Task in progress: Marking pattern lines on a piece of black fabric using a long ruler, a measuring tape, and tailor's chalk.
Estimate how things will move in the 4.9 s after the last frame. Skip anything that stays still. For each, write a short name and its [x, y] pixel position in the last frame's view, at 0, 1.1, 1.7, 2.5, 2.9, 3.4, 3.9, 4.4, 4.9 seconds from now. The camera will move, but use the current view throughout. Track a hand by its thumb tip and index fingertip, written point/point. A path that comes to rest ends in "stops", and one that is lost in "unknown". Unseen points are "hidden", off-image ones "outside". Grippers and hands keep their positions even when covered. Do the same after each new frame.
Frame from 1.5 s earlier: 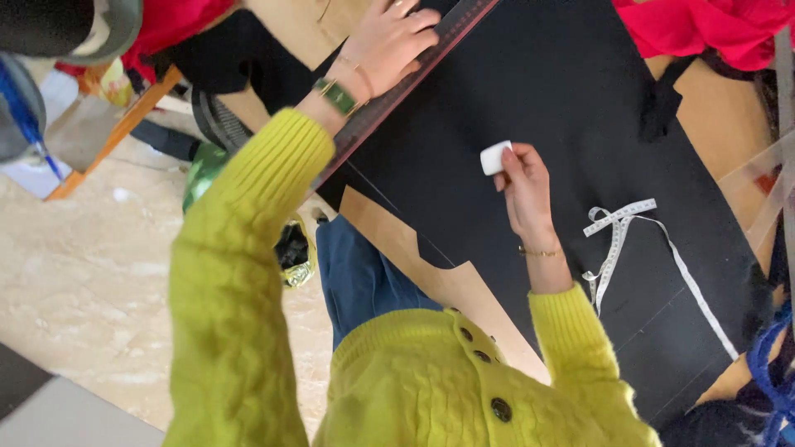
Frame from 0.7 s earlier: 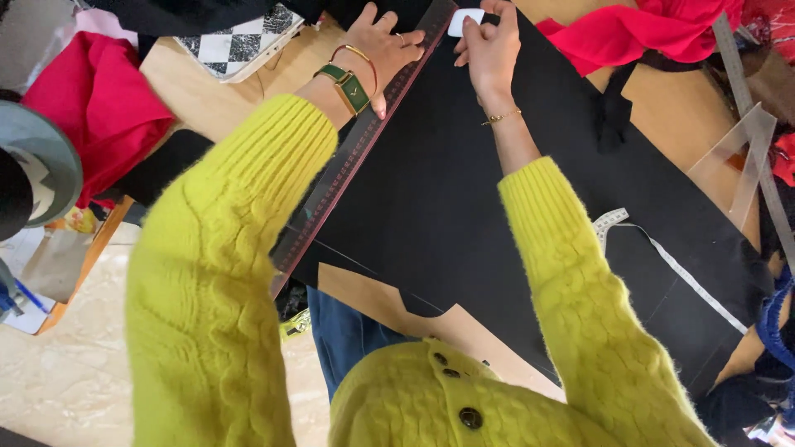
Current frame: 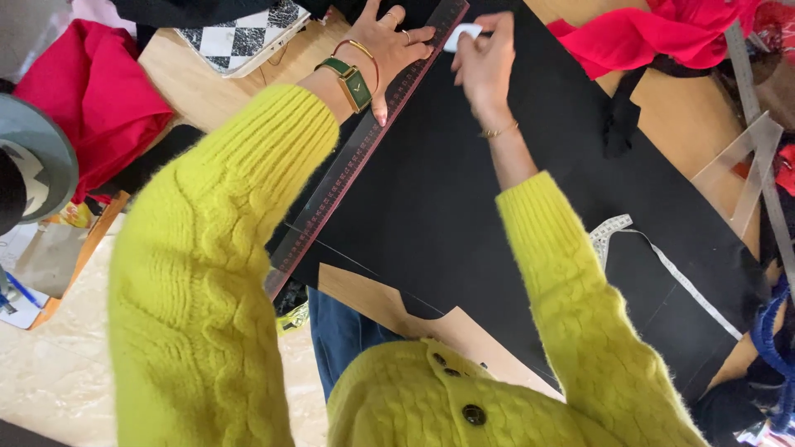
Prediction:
white tailor's chalk: [462, 36] [414, 106] [320, 241] [361, 183] [361, 184] [362, 182] [275, 211] [314, 179] [282, 197]
clear plastic ruler with red markings: [365, 137] [331, 183] [331, 186] [312, 204] [310, 202] [315, 196] [333, 179] [325, 191] [341, 176]
left hand: [378, 129]/[430, 47] [332, 187]/[377, 126] [328, 189]/[376, 124] [290, 272]/[250, 259] [281, 271]/[254, 259] [317, 259]/[288, 237] [376, 216]/[339, 194] [399, 194]/[363, 171] [404, 179]/[386, 162]
right hand: [466, 34]/[477, 28] [420, 103]/[424, 95] [318, 242]/[326, 228] [364, 181]/[351, 158] [365, 185]/[351, 160] [366, 182]/[352, 159] [272, 210]/[273, 209] [307, 170]/[302, 170] [265, 219]/[272, 219]

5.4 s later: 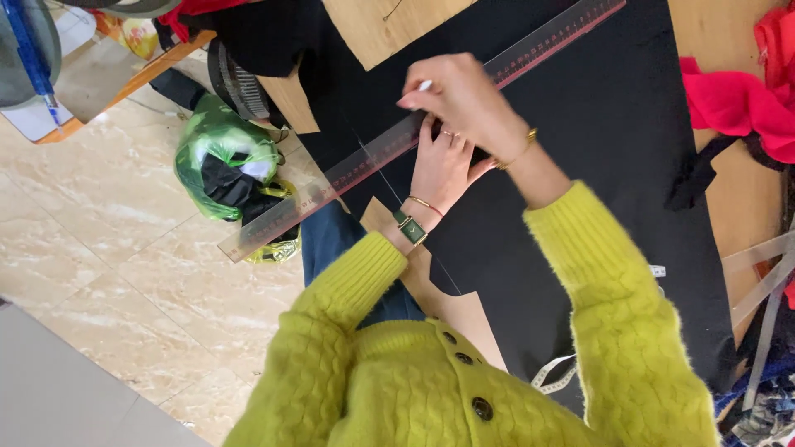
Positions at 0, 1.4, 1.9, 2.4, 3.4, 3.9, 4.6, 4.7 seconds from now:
white tailor's chalk: [424, 87] hidden [562, 223] [579, 329] [554, 357] [581, 378] [634, 420] [596, 425]
clear plastic ruler with red markings: [420, 124] [420, 133] [427, 129] [426, 140] [646, 278] [644, 213] [693, 295] [672, 299]
white measuring tape: [657, 272] [657, 272] [657, 272] [657, 272] [575, 342] [691, 257] [688, 358] [688, 358]
left hand: [498, 159]/[466, 130] [523, 96]/[540, 49] [485, 154]/[499, 108] [341, 231]/[313, 214] [526, 310]/[530, 290] [500, 310]/[503, 298] [539, 383]/[541, 373] [545, 412]/[546, 398]

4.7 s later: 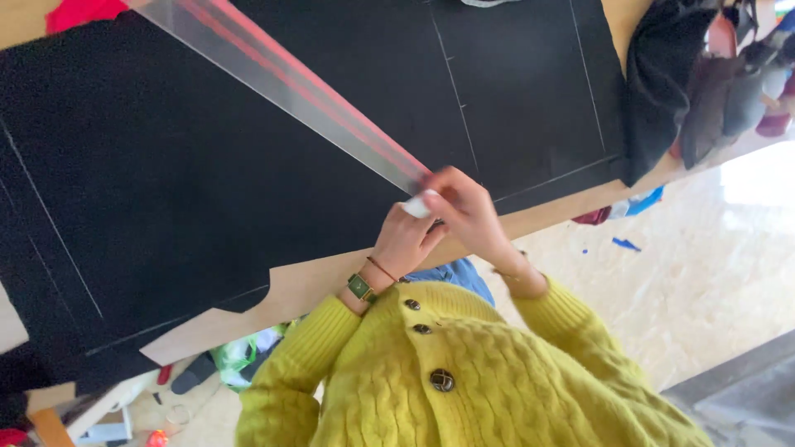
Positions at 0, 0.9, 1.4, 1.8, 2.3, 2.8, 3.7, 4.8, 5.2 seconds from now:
white tailor's chalk: [417, 206] [351, 266] [311, 302] [251, 316] [204, 318] [202, 300] [203, 301] [52, 242] [45, 239]
clear plastic ruler with red markings: [286, 84] [381, 137] [104, 395] [174, 396] [191, 409] [177, 407] [171, 396] stops
left hand: [445, 225]/[437, 214] [407, 193]/[382, 161] outside/[9, 405] [155, 388]/[171, 411] [170, 387]/[183, 408] [155, 382]/[170, 404] [149, 375]/[162, 397] stops
right hand: [422, 199]/[423, 194] [465, 259]/[468, 257] [311, 294]/[315, 289] [245, 313]/[252, 306] [202, 313]/[201, 309] [200, 295]/[200, 288] [201, 297]/[199, 290] [58, 237]/[34, 240] [51, 233]/[28, 238]

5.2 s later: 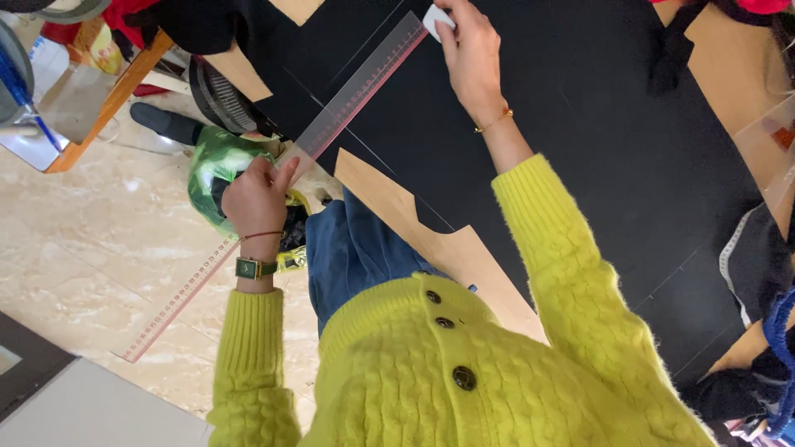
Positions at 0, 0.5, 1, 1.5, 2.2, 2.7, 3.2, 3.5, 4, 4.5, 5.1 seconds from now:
white tailor's chalk: [436, 21] [466, 64] [564, 256] [591, 290] [775, 188] outside outside outside outside outside outside
clear plastic ruler with red markings: [273, 184] [276, 183] [407, 199] [518, 205] [526, 208] [519, 201] stops
white measuring tape: [724, 258] [724, 258] [724, 258] [724, 258] [741, 235] [776, 187] outside outside outside outside outside
left hand: [296, 161]/[271, 184] [297, 160]/[273, 186] [423, 205]/[399, 201] [547, 234]/[542, 219] [548, 244]/[557, 211] stops
right hand: [441, 22]/[437, 8] [476, 77]/[464, 60] [573, 253]/[575, 255] [591, 285]/[597, 290] outside/[787, 194] outside outside outside outside outside outside

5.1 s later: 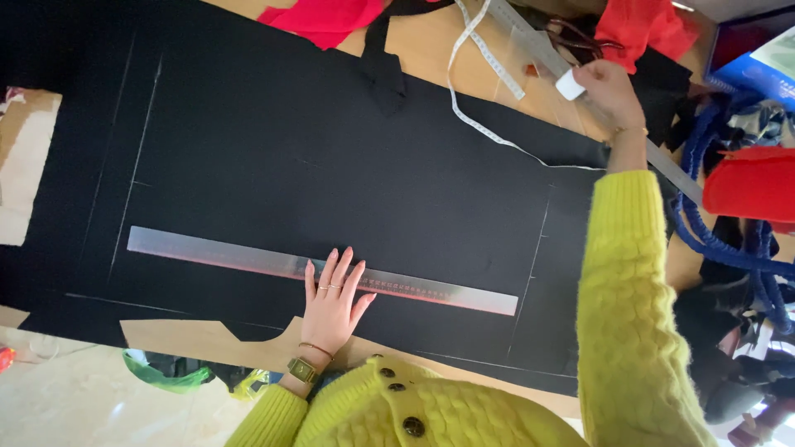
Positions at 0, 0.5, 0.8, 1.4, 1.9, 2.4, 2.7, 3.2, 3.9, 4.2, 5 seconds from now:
white tailor's chalk: [570, 84] [584, 90] [632, 34] [618, 97] [698, 232] [623, 273] [668, 317] [642, 319] [612, 320] [495, 277] [487, 270]
clear plastic ruler with red markings: [323, 271] [323, 271] [323, 271] [323, 271] [323, 271] [323, 271] [323, 271] [327, 259] [320, 300] [329, 298] [329, 298]
white measuring tape: [457, 106] [457, 106] [457, 106] [457, 106] [457, 106] [465, 141] [436, 117] [475, 146] stops
long steel ruler: [584, 97] [596, 102] [608, 1] [566, 35] [604, 101] [514, 120] [548, 122] [449, 152] [346, 182] [327, 226] [335, 233]
left hand: [372, 294]/[364, 263] [374, 296]/[365, 264] [373, 293]/[364, 263] [373, 291]/[365, 261] [380, 282]/[374, 255] [456, 102]/[444, 86] [387, 23]/[385, 23] [412, 260]/[399, 244] [360, 286]/[352, 285] [179, 255]/[169, 251] [194, 203]/[151, 189]
right hand: [575, 69]/[575, 78] [588, 78]/[586, 81] [644, 18]/[644, 27] [630, 81]/[629, 81] [710, 218]/[701, 228] [640, 262]/[625, 267] [687, 314]/[672, 306] unknown

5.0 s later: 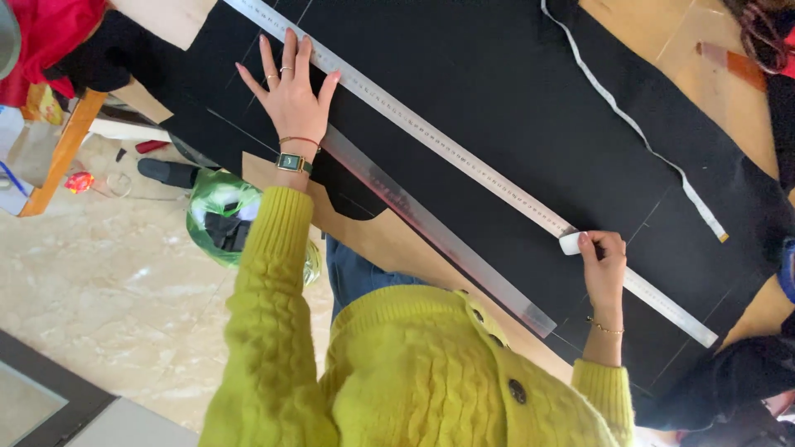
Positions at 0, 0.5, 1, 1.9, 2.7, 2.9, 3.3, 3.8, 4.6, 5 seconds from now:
white tailor's chalk: [571, 243] [592, 242] [620, 286] [618, 288] [643, 303] [645, 304] [641, 296] [580, 232] [336, 24] [308, 9]
long steel ruler: [447, 149] [451, 151] [492, 169] [489, 170] [477, 170] [479, 172] [486, 173] [460, 148] [438, 140] [451, 150]
left hand: [337, 69]/[308, 41] [344, 74]/[310, 39] [356, 71]/[320, 38] [353, 71]/[317, 39] [582, 231]/[589, 227] [586, 230]/[583, 227] [559, 113]/[566, 83] [338, 92]/[305, 54] [347, 99]/[320, 49] [354, 88]/[320, 54]
right hand: [584, 238]/[581, 242] [609, 241]/[606, 243] [636, 294]/[630, 289] [633, 295]/[628, 288] [660, 312]/[655, 301] [660, 311]/[657, 302] [657, 304]/[649, 300] [598, 234]/[590, 240] [338, 24]/[340, 21] [310, 8]/outside

